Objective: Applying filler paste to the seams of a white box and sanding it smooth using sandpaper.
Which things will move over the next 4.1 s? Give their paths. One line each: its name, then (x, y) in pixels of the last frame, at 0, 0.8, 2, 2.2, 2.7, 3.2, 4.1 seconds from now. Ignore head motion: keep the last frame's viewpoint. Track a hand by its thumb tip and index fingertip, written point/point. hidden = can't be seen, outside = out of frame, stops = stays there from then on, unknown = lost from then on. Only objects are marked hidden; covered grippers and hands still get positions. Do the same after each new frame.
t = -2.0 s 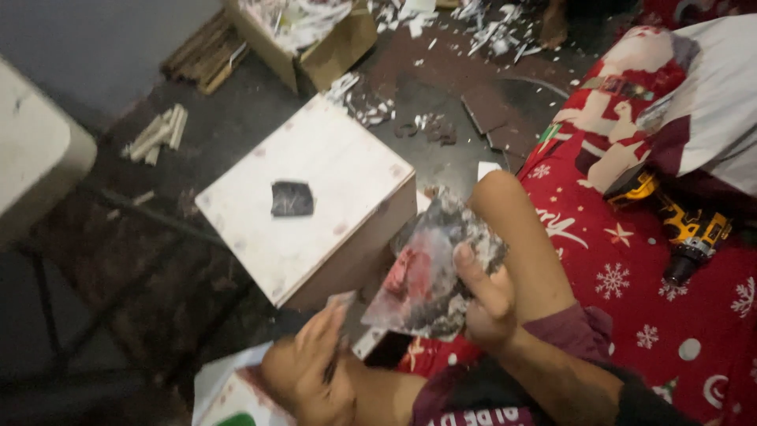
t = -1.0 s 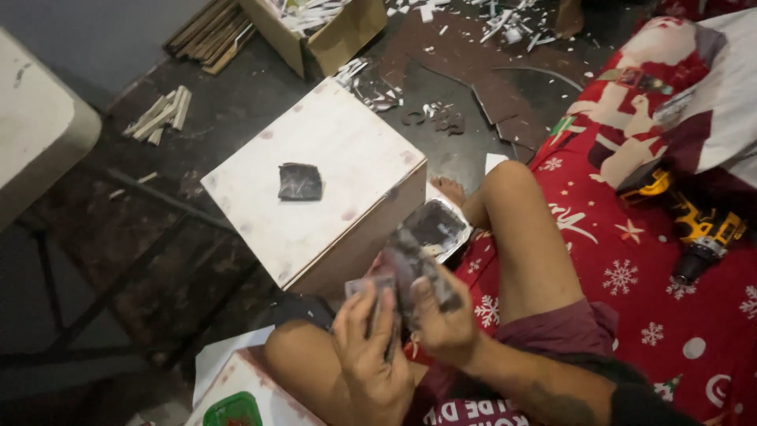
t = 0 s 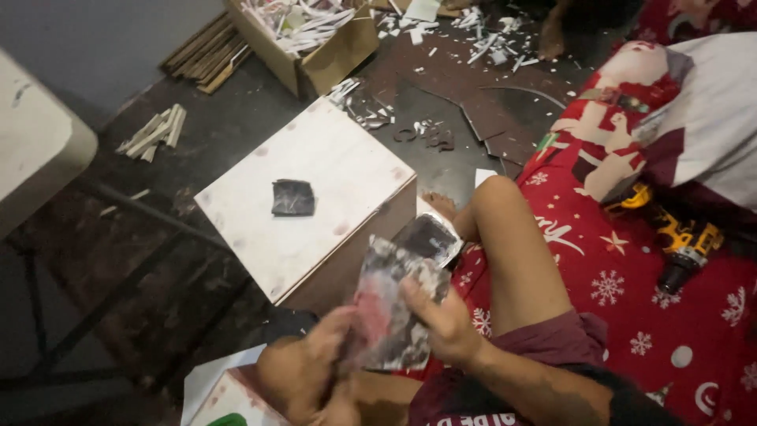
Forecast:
stained metal scraper plate with pink filler: (396, 305) (406, 284) (395, 300) (402, 301) (422, 280) (423, 278) (410, 272)
small translucent plastic spreader: (349, 343) (345, 345) (356, 337) (358, 336) (349, 327) (371, 309) (331, 321)
left hand: (352, 365)/(335, 337) (320, 350)/(308, 320) unknown
right hand: (413, 284)/(392, 284) (419, 297)/(403, 280) (407, 268)/(390, 278) (416, 272)/(393, 279) (442, 271)/(428, 250) (435, 287)/(418, 264) (426, 272)/(415, 279)

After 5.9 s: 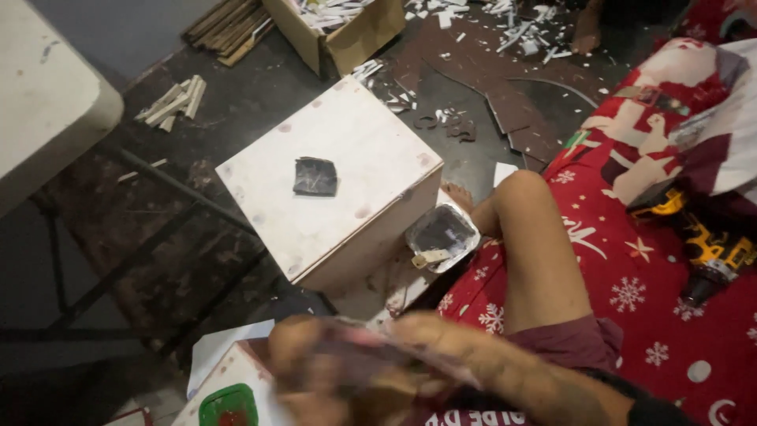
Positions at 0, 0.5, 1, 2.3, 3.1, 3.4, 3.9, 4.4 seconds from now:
stained metal scraper plate with pink filler: (396, 349) (422, 287) (453, 268) (454, 250) (470, 241) (450, 273) (420, 174) (313, 141)
small translucent plastic spreader: (337, 361) (369, 330) (385, 297) (359, 290) (335, 305) (378, 331) (301, 328) (317, 276)
left hand: (285, 366)/(324, 345) (377, 382)/(380, 360) (385, 342)/(399, 295) (368, 330)/(374, 291) (347, 311)/(337, 279) (364, 330)/(361, 297) (321, 340)/(290, 309) (345, 290)/(329, 247)
right hand: (397, 308)/(379, 303) (439, 261)/(416, 261) (474, 253)/(458, 245) (469, 256)/(470, 255) (501, 237)/(474, 220) (457, 284)/(435, 262) (439, 167)/(429, 171) (330, 115)/(314, 118)

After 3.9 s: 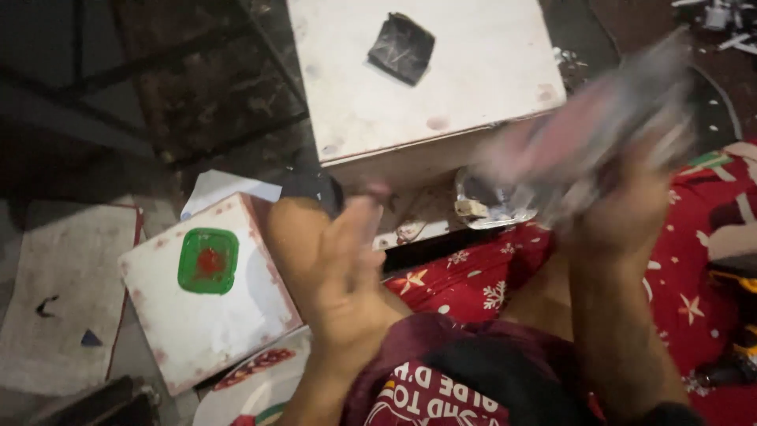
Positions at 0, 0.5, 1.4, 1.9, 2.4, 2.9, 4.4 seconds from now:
stained metal scraper plate with pink filler: (591, 130) (465, 16) (454, 31) (467, 34) (479, 33) (484, 40) (531, 252)
small translucent plastic spreader: (364, 231) (391, 180) (369, 189) (349, 178) (339, 193) (344, 210) (486, 256)
left hand: (378, 254)/(363, 205) (409, 210)/(425, 157) (394, 220)/(405, 182) (369, 197)/(381, 156) (360, 220)/(367, 176) (362, 234)/(367, 190) (461, 300)/(500, 262)
right hand: (632, 135)/(603, 133) outside (509, 8)/(474, 2) (497, 103)/(473, 97) (503, 129)/(480, 124) (514, 144)/(491, 140) (566, 241)/(540, 218)

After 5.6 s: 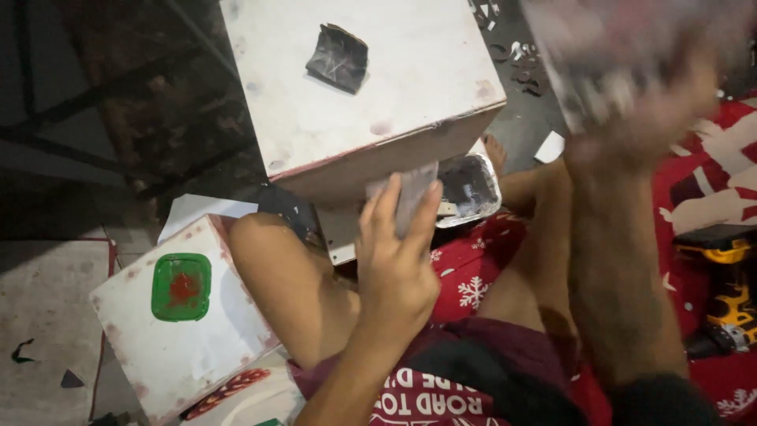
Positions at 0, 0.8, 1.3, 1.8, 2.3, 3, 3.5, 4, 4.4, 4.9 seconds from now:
stained metal scraper plate with pink filler: (615, 53) (430, 15) (427, 19) (435, 22) (439, 25) (444, 18) (494, 219) (619, 76) (446, 4) (447, 5)
small translucent plastic spreader: (405, 199) (394, 158) (375, 185) (360, 168) (359, 178) (372, 218) (460, 258) (407, 224) (443, 159) (393, 150)
left hand: (420, 243)/(436, 189) (421, 189)/(427, 141) (407, 212)/(409, 169) (387, 194)/(394, 150) (386, 206)/(393, 163) (387, 254)/(393, 204) (437, 310)/(460, 272) (408, 257)/(404, 216) (442, 176)/(436, 146) (393, 168)/(380, 136)
right hand: (695, 62)/(658, 31) outside outside outside outside outside (524, 208)/(499, 180) (661, 59)/(652, 26) outside outside

